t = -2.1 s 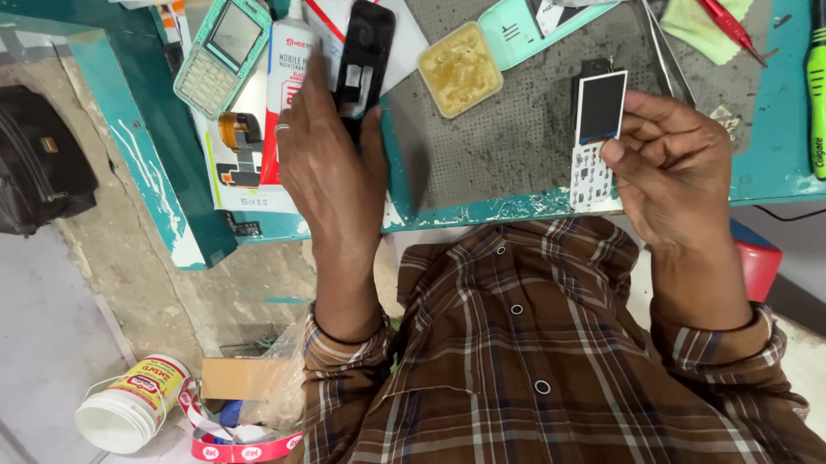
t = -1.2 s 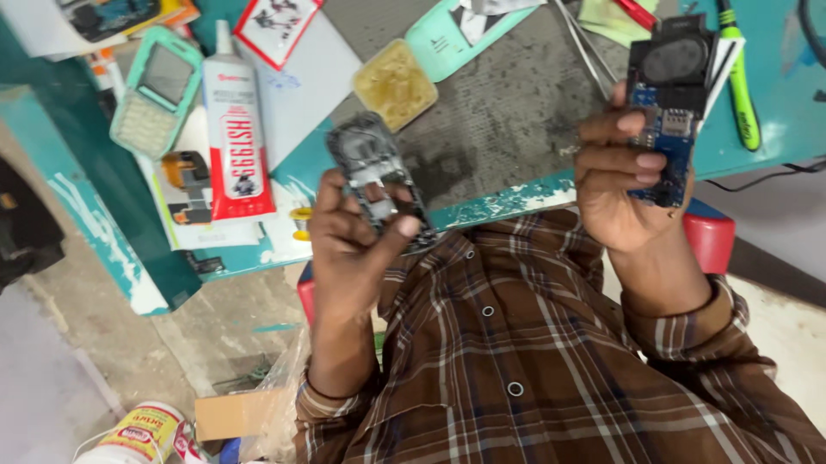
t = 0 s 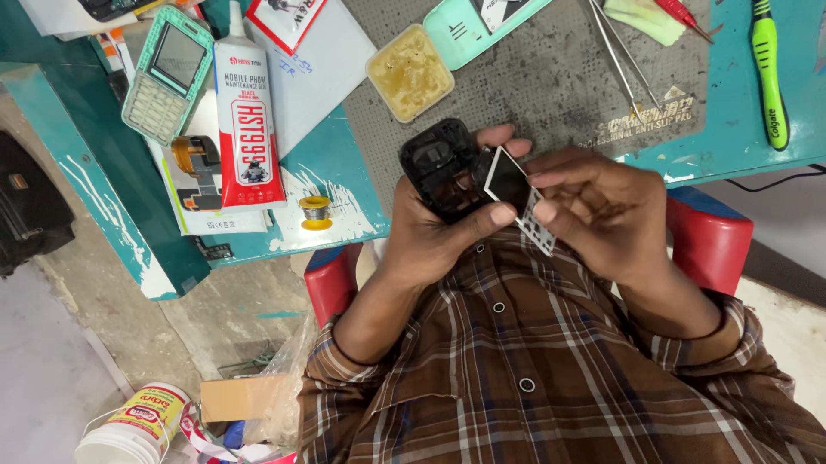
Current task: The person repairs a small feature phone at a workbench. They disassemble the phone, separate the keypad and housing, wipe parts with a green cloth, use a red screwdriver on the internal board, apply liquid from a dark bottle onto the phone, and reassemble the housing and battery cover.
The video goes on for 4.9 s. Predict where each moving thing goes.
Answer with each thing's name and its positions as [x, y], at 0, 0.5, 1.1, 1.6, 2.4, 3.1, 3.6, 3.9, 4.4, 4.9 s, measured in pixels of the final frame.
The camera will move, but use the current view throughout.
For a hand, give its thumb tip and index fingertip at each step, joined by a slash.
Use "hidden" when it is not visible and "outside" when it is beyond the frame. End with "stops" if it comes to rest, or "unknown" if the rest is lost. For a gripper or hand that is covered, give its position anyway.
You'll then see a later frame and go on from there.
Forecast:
black phone housing: [445, 170] [429, 176] [477, 189] [476, 187] [502, 194] [528, 199] [527, 199] [527, 192] [535, 161] [552, 179]
phone circuit board with screen and white keypad: [519, 196] [568, 180] [511, 191] [497, 197] [500, 212] [530, 217] [531, 212] [533, 208] [535, 157] [555, 178]
left hand: [513, 211]/[501, 138] [379, 166]/[461, 122] [476, 217]/[490, 145] [477, 229]/[504, 152] [444, 172]/[522, 192] [527, 206]/[536, 197] [520, 196]/[525, 197] [523, 208]/[516, 161] [512, 198]/[500, 154] [523, 219]/[518, 172]
right hand: [541, 208]/[541, 179] [605, 188]/[563, 158] [513, 233]/[532, 193] [500, 242]/[508, 207] [492, 281]/[524, 234] [550, 192]/[564, 158] [551, 194]/[556, 154] [565, 170]/[566, 144] [548, 197]/[598, 144] [551, 217]/[610, 192]

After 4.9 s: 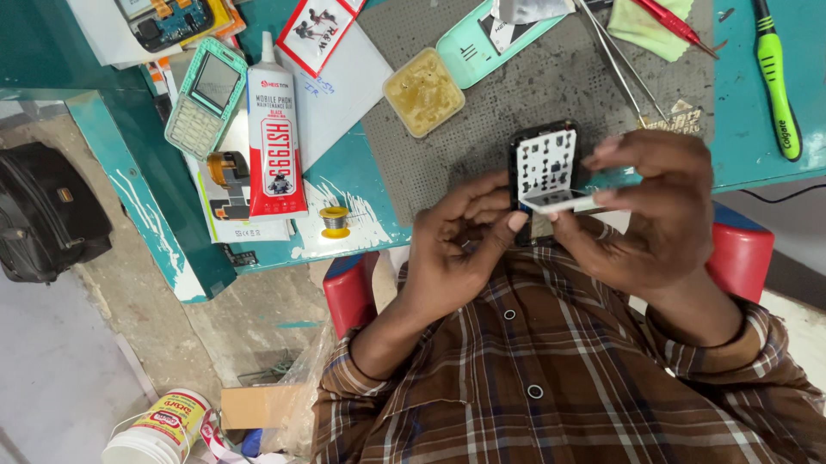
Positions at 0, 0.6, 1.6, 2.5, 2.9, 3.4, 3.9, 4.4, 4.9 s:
black phone housing: [543, 178] [547, 194] [511, 217] stops
phone circuit board with screen and white keypad: [546, 177] [551, 207] [510, 230] [519, 229] stops
left hand: [517, 219]/[511, 172] [520, 234]/[518, 196] [478, 209]/[515, 214] [494, 227]/[517, 219] [493, 230]/[512, 224] [509, 228]/[506, 215] [500, 226]/[514, 225] [496, 227]/[519, 222] [504, 228]/[512, 226]
right hand: [542, 215]/[597, 189] [569, 200]/[608, 157] [541, 212]/[557, 189] [536, 215]/[551, 206] [547, 220]/[564, 197] [539, 217]/[548, 205] [543, 209]/[556, 200] [550, 216]/[559, 202] [538, 219]/[555, 208]

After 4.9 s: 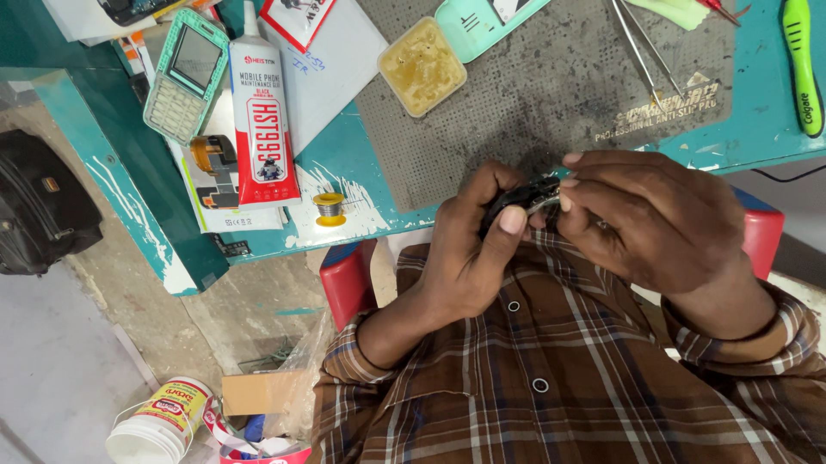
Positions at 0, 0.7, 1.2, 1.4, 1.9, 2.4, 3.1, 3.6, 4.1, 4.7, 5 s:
black phone housing: [523, 200] [496, 222] [500, 238] [501, 240] [501, 238] [503, 234] [507, 231] [507, 213] [526, 201] [529, 187] [508, 161]
phone circuit board with screen and white keypad: [537, 206] [496, 238] [499, 253] [500, 254] [500, 254] [502, 249] [504, 246] [507, 226] [528, 216] [529, 193] [511, 166]
metal tweezers: [645, 49] [626, 45] [679, 242] [677, 247] [665, 253] [661, 271] [671, 200] [608, 56] [620, 59] stops
left hand: [516, 207]/[523, 205] [451, 191]/[518, 204] [454, 214]/[517, 227] [459, 215]/[517, 230] [458, 218]/[514, 234] [466, 220]/[519, 218] [466, 212]/[521, 222] [472, 195]/[519, 192] [526, 208]/[540, 182] [534, 189]/[536, 142] [501, 177]/[460, 112]
right hand: [555, 197]/[576, 183] [636, 98]/[664, 48] [642, 235]/[727, 222] [668, 264]/[727, 239] [698, 274]/[713, 252] [670, 319]/[677, 291] [644, 239]/[688, 186] [609, 85]/[631, 52] [560, 206]/[572, 170] [561, 168]/[575, 136] [561, 178]/[557, 152]

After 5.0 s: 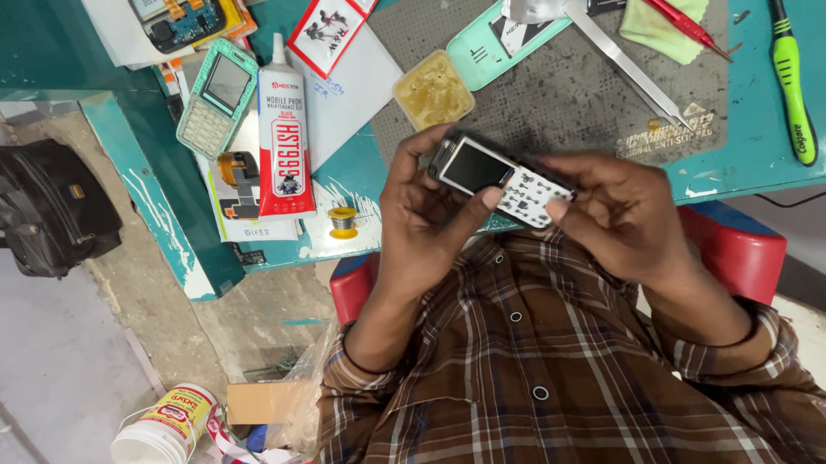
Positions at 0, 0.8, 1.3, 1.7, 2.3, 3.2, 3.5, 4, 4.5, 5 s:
black phone housing: [501, 178] [498, 171] [502, 163] [496, 203] [500, 189] [500, 191] [510, 185] [511, 170] [503, 186] [503, 186]
phone circuit board with screen and white keypad: [503, 183] [504, 170] [510, 176] [501, 211] [514, 198] [511, 186] [519, 181] [517, 163] [503, 177] [503, 177]
green cloth: [659, 30] [659, 30] [659, 30] [659, 30] [659, 30] [659, 30] [659, 30] [659, 30] [659, 30] [620, 44]
red screwdriver: [684, 24] [684, 24] [684, 24] [684, 24] [684, 24] [684, 24] [684, 24] [684, 24] [684, 24] [612, 46]
left hand: [492, 195]/[452, 128] [506, 186]/[478, 130] [490, 203]/[449, 181] [507, 187]/[506, 170] [460, 160]/[499, 148] [488, 213]/[460, 151] [493, 208]/[484, 152] [504, 199]/[474, 145] [488, 207]/[460, 157] [492, 205]/[461, 152]
right hand: [555, 196]/[552, 170] [525, 193]/[515, 191] [538, 194]/[523, 187] [534, 212]/[528, 190] [542, 203]/[528, 179] [552, 172]/[568, 147] [626, 134]/[645, 126] [683, 64]/[713, 36] [674, 31]/[678, 18] [638, 78]/[634, 58]

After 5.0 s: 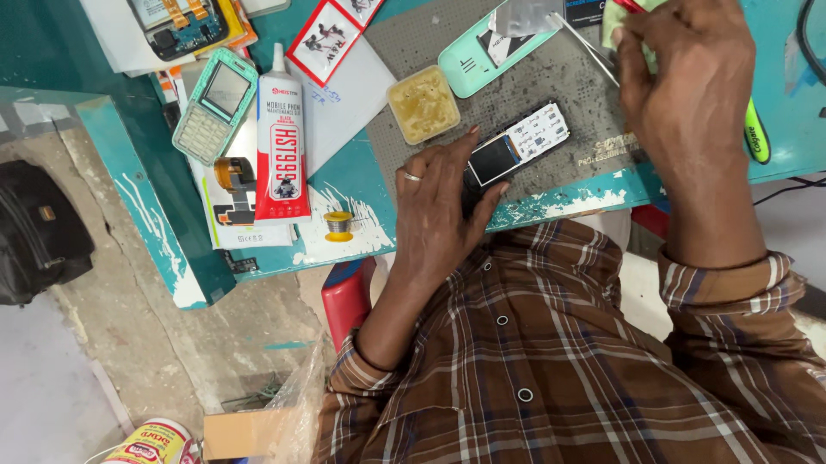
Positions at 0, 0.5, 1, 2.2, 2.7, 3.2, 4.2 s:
green cloth: [622, 28] [583, 129] [571, 171] hidden hidden [724, 88] [554, 162]
red screwdriver: [632, 6] outside outside outside outside hidden hidden
left hand: [502, 189]/[472, 132] [556, 180]/[499, 90] [583, 177]/[555, 78] unknown
right hand: [645, 55]/[641, 34] [632, 119]/[626, 89] [599, 172]/[595, 110] unknown

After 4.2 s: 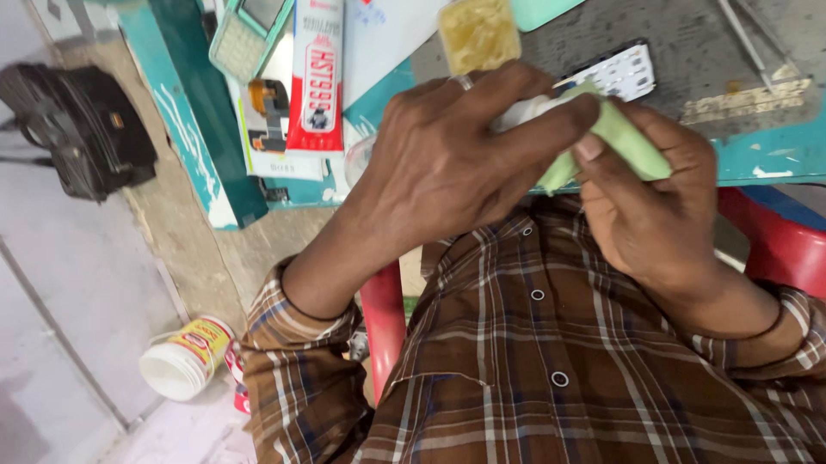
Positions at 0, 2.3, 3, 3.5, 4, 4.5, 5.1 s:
black phone housing: [607, 77] [607, 77] [561, 79] [524, 95] [599, 45] [518, 86] [518, 81]
phone circuit board with screen and white keypad: [613, 75] [613, 75] [570, 74] [522, 99] [604, 43] [519, 86] [516, 81]
green cloth: [604, 135] [694, 139] [559, 116] [585, 74] [560, 95] [593, 67] [569, 99]
left hand: [547, 143]/[579, 111] outside [512, 151]/[490, 79] [515, 142]/[482, 68] [511, 141]/[470, 60] [515, 131]/[464, 46] [515, 129]/[458, 46]
right hand: [594, 147]/[590, 116] [672, 144]/[671, 114] [533, 138]/[524, 103] [572, 136]/[538, 102] [585, 158]/[528, 134] [609, 117]/[545, 86] [603, 138]/[535, 113]

